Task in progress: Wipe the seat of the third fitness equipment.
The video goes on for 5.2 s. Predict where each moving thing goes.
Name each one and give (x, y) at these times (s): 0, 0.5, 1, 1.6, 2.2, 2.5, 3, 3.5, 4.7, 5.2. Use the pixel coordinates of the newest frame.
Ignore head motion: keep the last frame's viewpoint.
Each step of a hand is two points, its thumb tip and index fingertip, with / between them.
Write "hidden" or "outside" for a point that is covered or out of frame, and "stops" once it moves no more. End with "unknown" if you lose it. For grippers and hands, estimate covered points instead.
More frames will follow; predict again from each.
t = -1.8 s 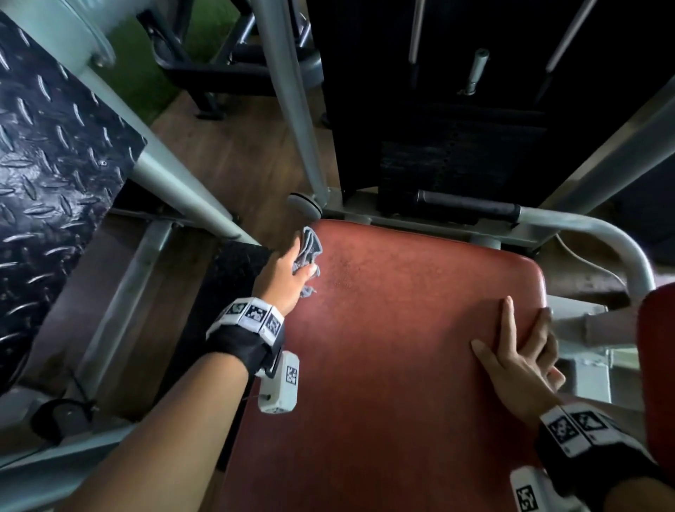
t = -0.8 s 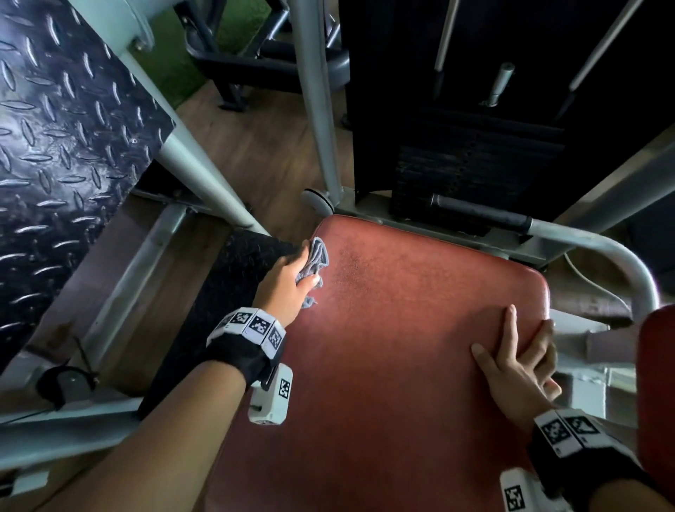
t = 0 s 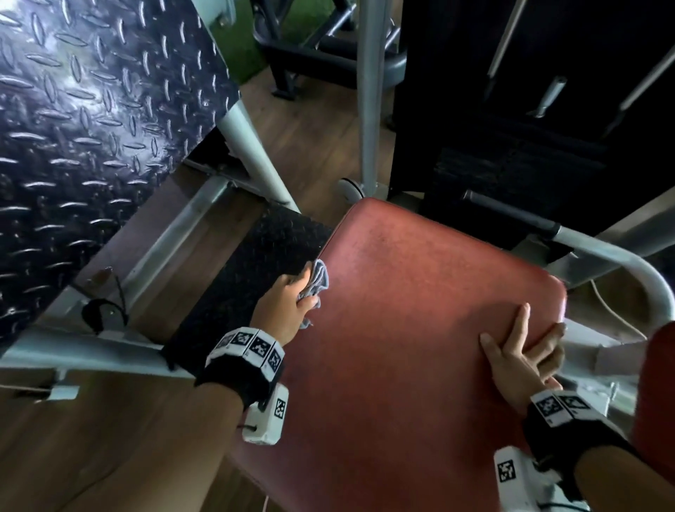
grey cleaning cloth: (316, 281) (319, 272) (315, 276) (297, 307) (287, 326) (287, 327) (266, 357) (259, 369) (250, 462) (254, 464)
left hand: (313, 293)/(312, 263) (316, 280)/(313, 255) (312, 285)/(310, 260) (291, 318)/(291, 287) (284, 340)/(279, 306) (284, 343)/(279, 308) (260, 371)/(256, 336) (257, 385)/(249, 348) (266, 474)/(221, 429) (269, 472)/(217, 434)
right hand: (480, 333)/(523, 304) (480, 333)/(522, 304) (482, 332)/(524, 305) (473, 387)/(521, 347) (447, 423)/(509, 396) (446, 422)/(509, 394) (446, 419)/(510, 392) (441, 416)/(511, 393) (446, 417)/(511, 392) (448, 414)/(513, 392)

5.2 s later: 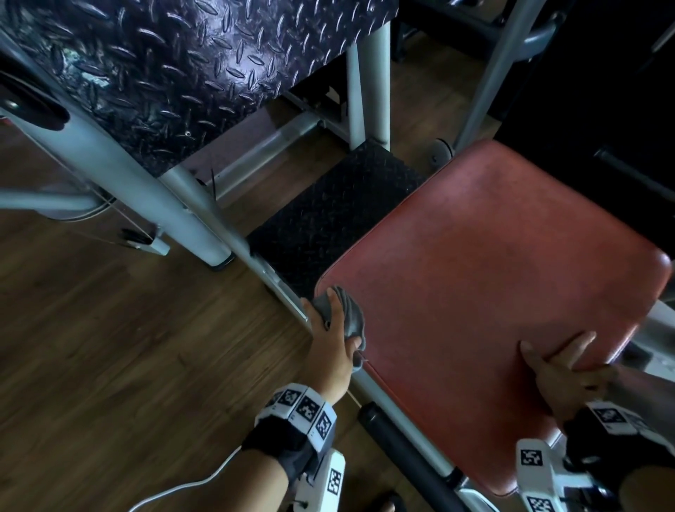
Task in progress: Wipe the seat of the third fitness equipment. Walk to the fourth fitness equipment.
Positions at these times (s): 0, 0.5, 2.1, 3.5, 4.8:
grey cleaning cloth: (347, 319) (357, 319) (419, 271) hidden hidden
left hand: (358, 330)/(321, 286) (376, 317)/(337, 283) (393, 268)/(400, 236) unknown
right hand: (525, 336)/(595, 334) (512, 335)/(583, 342) (519, 345)/(569, 327) unknown

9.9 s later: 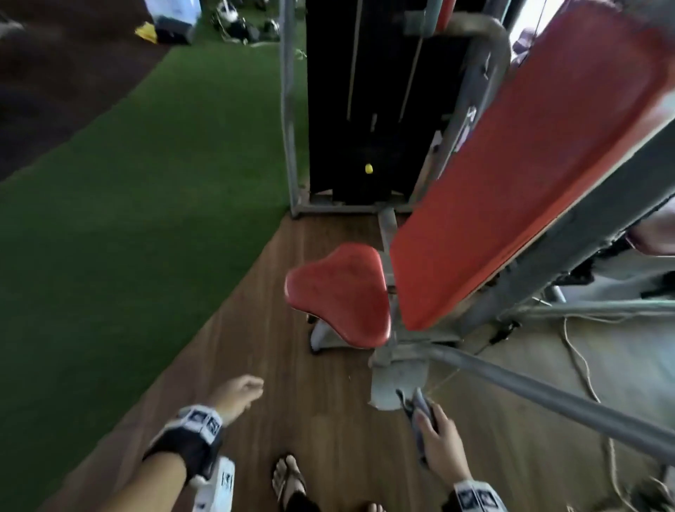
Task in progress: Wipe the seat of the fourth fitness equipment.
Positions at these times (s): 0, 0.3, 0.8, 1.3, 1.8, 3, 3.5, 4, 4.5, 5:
grey cleaning cloth: hidden (388, 339) (376, 328) (376, 325) (379, 318) (355, 295) (347, 305) (340, 294) (356, 293) (364, 305)

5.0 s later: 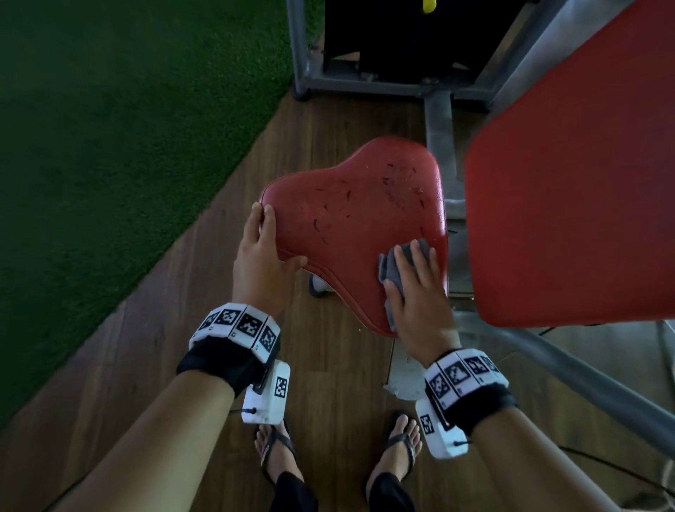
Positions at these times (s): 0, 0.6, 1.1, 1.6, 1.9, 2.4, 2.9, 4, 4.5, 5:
grey cleaning cloth: (402, 264) (407, 254) (423, 250) (435, 289) (433, 291) (437, 250) (432, 231) (421, 187) (425, 208) (426, 209)
right hand: (391, 279)/(402, 248) (393, 273)/(407, 242) (410, 253)/(436, 225) (435, 275)/(454, 253) (432, 281)/(453, 257) (432, 241)/(456, 223) (431, 224)/(453, 208) (410, 183)/(429, 161) (425, 198)/(446, 179) (427, 198)/(447, 184)

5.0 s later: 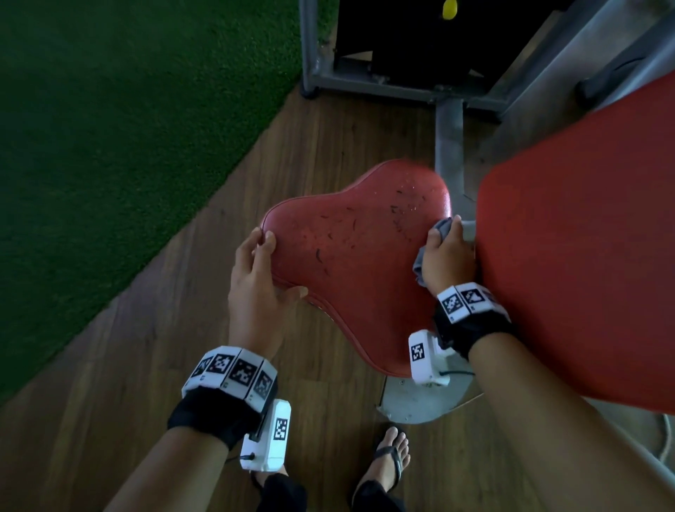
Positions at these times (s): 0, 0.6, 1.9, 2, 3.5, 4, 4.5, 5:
grey cleaning cloth: (435, 239) (423, 212) (420, 185) (417, 194) (396, 170) (395, 184) (410, 183) (411, 174)
right hand: (437, 229)/(459, 214) (419, 211)/(437, 188) (415, 180)/(420, 165) (406, 203)/(411, 182) (380, 171)/(392, 151) (385, 199)/(383, 173) (403, 145)/(402, 159) (391, 151)/(388, 158)

